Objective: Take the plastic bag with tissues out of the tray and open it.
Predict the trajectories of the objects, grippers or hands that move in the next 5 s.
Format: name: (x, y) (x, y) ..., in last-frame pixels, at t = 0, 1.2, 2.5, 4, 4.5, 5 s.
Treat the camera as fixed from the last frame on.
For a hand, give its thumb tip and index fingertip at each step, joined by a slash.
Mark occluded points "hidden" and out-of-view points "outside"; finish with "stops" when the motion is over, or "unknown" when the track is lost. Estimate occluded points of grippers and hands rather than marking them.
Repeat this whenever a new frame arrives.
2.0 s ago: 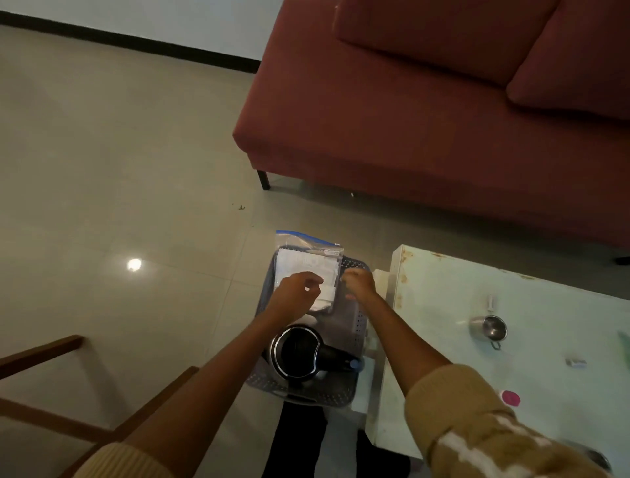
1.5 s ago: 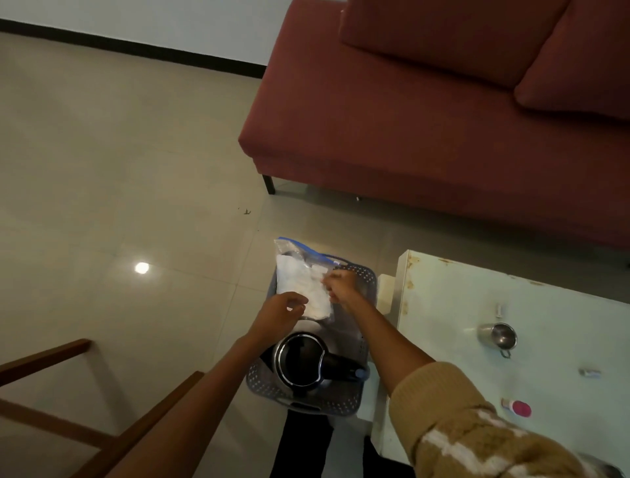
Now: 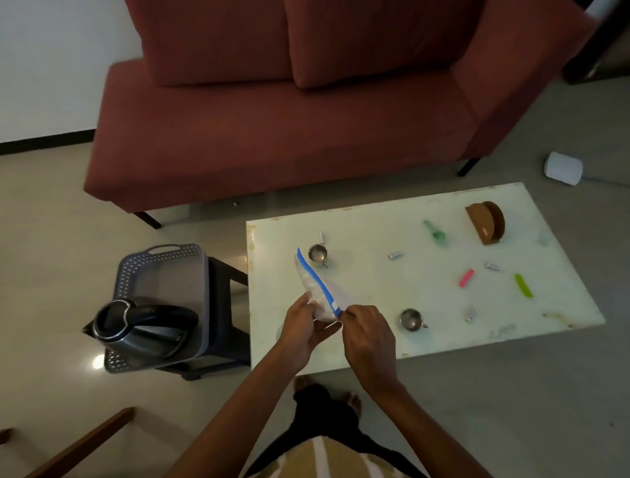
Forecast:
clear plastic bag with blue zip: (317, 291) (431, 254) (425, 278) (446, 280) (441, 275) (443, 281)
bunch of white tissues: (315, 296) hidden (421, 280) (440, 286) (437, 278) (438, 288)
left hand: (317, 302)/(323, 292) (433, 255)/(426, 256) (398, 280)/(394, 280) (455, 286)/(456, 280) (445, 273)/(443, 266) (454, 275)/(451, 268)
right hand: (348, 310)/(344, 315) (430, 270)/(434, 272) (451, 266)/(460, 267) (438, 263)/(437, 267) (443, 254)/(441, 263) (434, 270)/(445, 281)

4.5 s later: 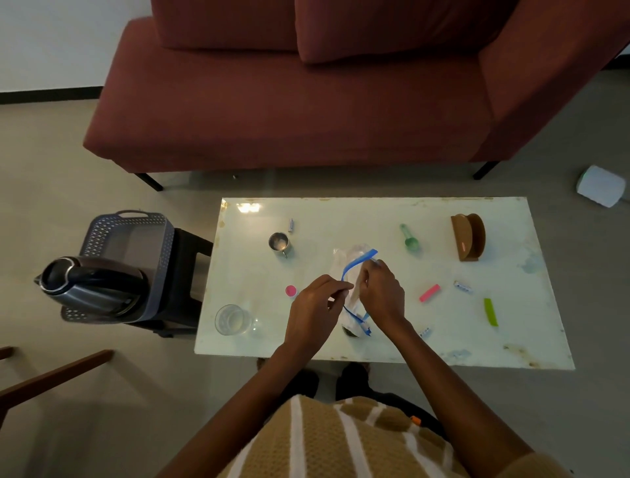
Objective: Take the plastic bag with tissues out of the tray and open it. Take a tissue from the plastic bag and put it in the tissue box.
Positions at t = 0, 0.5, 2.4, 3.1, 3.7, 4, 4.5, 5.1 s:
clear plastic bag with blue zip: (354, 291) (358, 297) (354, 273) (354, 271) (356, 275) (359, 264) (354, 270) (356, 268)
bunch of white tissues: (352, 293) (354, 304) (345, 271) (361, 268) (364, 273) (359, 259) (355, 265) (362, 252)
left hand: (347, 290)/(350, 282) (355, 295)/(358, 286) (310, 250)/(322, 258) (329, 263)/(328, 259) (330, 264)/(317, 257) (356, 256)/(348, 252) (343, 258)/(342, 256) (345, 258)/(337, 252)
right hand: (367, 268)/(366, 277) (361, 283)/(368, 296) (375, 254)/(367, 251) (394, 262)/(390, 266) (388, 261)/(387, 260) (368, 260)/(366, 256) (360, 254)/(361, 261) (373, 245)/(371, 249)

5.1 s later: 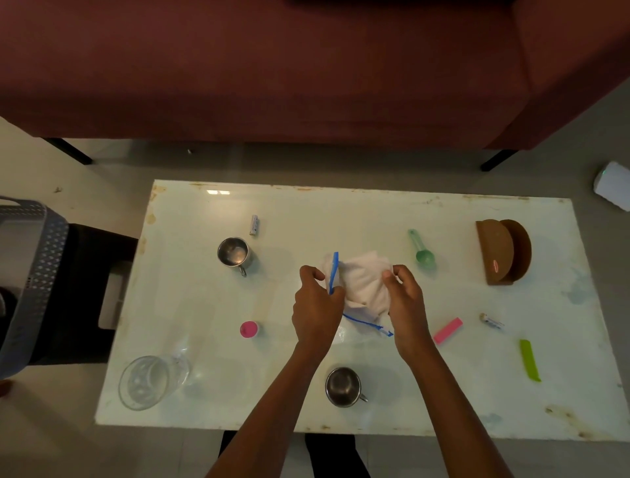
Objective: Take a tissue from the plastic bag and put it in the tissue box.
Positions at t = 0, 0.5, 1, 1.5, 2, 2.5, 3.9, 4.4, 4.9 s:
clear plastic bag with blue zip: (352, 306) (352, 305) (348, 292) (347, 290) (349, 295) (350, 292) (323, 287) stops
bunch of white tissues: (364, 283) (385, 265) (475, 255) (419, 339) (407, 361) (413, 361) (406, 316) (405, 321) (394, 335)
left hand: (335, 288)/(322, 278) (330, 283)/(319, 277) (329, 278)/(315, 270) (339, 287)/(327, 272) (347, 289)/(332, 268) (334, 282)/(321, 260) (399, 303)/(394, 292) (377, 290)/(389, 293) (351, 302)/(365, 305)
right hand: (383, 272)/(379, 280) (428, 264)/(418, 244) (529, 233)/(523, 218) (367, 324)/(348, 302) (364, 340)/(343, 294) (345, 333)/(350, 296) (449, 278)/(425, 276) (416, 316)/(411, 303) (406, 326)/(410, 317)

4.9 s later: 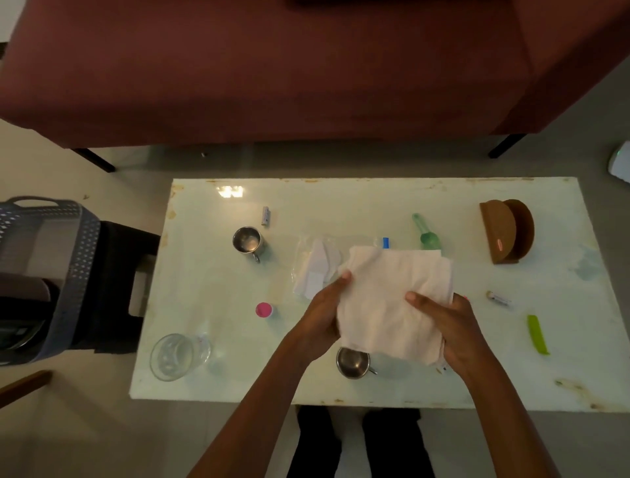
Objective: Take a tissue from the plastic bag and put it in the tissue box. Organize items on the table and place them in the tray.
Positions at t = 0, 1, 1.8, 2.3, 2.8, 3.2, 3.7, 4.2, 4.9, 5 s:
clear plastic bag with blue zip: (330, 268) (330, 268) (330, 268) (330, 268) (330, 268) (330, 268) (341, 272) (369, 288) (457, 327) (456, 325)
bunch of white tissues: (396, 304) (479, 281) (541, 222) (515, 225) (505, 226) (516, 217) (521, 227) stops
small pale battery: (354, 260) (354, 260) (354, 260) (354, 260) (354, 260) (354, 260) (354, 260) (360, 268) (369, 281) (370, 284)
left hand: (354, 273)/(368, 277) (504, 255)/(501, 267) (513, 241)/(515, 236) (496, 246)/(503, 245) (492, 250)/(504, 246) (475, 250)/(481, 245) (341, 292)/(344, 281) (344, 304)/(347, 293) (364, 294)/(367, 272) (364, 287)/(367, 274)
right hand: (406, 295)/(411, 288) (495, 274)/(492, 282) (557, 210)/(559, 215) (535, 213)/(536, 212) (534, 217)/(530, 227) (533, 222)/(527, 224) (376, 289)/(379, 282) (406, 306)/(407, 309) (498, 334)/(512, 325) (487, 326)/(497, 315)

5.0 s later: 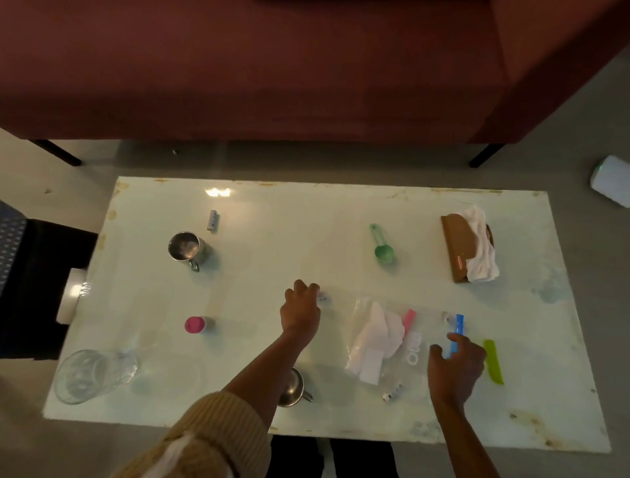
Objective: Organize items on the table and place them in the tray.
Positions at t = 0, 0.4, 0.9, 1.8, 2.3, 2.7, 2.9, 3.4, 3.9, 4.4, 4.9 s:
bunch of white tissues: (480, 244) (480, 244) (480, 244) (480, 244) (480, 244) (480, 244) (480, 244) (479, 235) (394, 211) (351, 234) (350, 233)
brown tissue holder: (466, 247) (466, 247) (466, 247) (466, 247) (466, 247) (466, 247) (466, 247) (467, 244) (384, 220) (346, 244) (345, 242)
clear drinking glass: (94, 375) (94, 375) (94, 375) (116, 364) (118, 316) (243, 246) (282, 241) (296, 233) (289, 234) (283, 235) (285, 230)
green plastic scoop: (382, 246) (382, 246) (392, 255) (410, 275) stops
small pale battery: (322, 298) (352, 321) stops
left hand: (309, 302)/(315, 287) (353, 327)/(349, 322) (305, 315)/(314, 311) (124, 382)/(86, 345) (123, 341)/(94, 293) (252, 269)/(238, 221) (291, 261)/(282, 217) (305, 250)/(297, 211) (299, 253)/(291, 209) (293, 254)/(269, 219) (293, 245)/(271, 212)
right hand: (437, 351)/(449, 338) (419, 329)/(421, 319) (398, 274)/(390, 268) (310, 321)/(300, 308) (347, 315)/(339, 302) (440, 270)/(452, 245) (464, 257)/(508, 241) (465, 246)/(487, 249) (380, 218)/(401, 223) (338, 245)/(358, 248) (336, 243)/(358, 245)

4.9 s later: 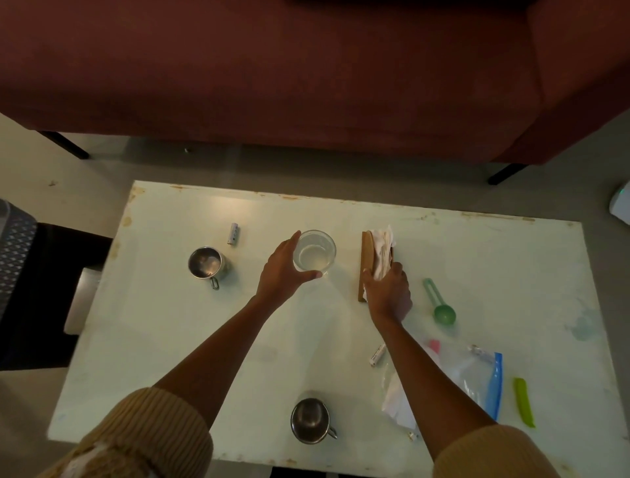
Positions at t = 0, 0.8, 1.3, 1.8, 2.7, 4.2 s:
green plastic scoop: (441, 306) (441, 306) (439, 302) (419, 333) (175, 383) outside
small pale battery: (378, 355) (378, 355) (378, 355) (378, 355) (378, 355) outside
left hand: (323, 270)/(301, 232) (306, 308)/(306, 296) (362, 347)/(375, 343) (387, 358)/(392, 324) (179, 376)/(187, 377) outside/(244, 469)
right hand: (367, 268)/(389, 272) (398, 309)/(404, 303) (439, 315)/(451, 298) (417, 351)/(421, 322) (287, 377)/(288, 364) outside

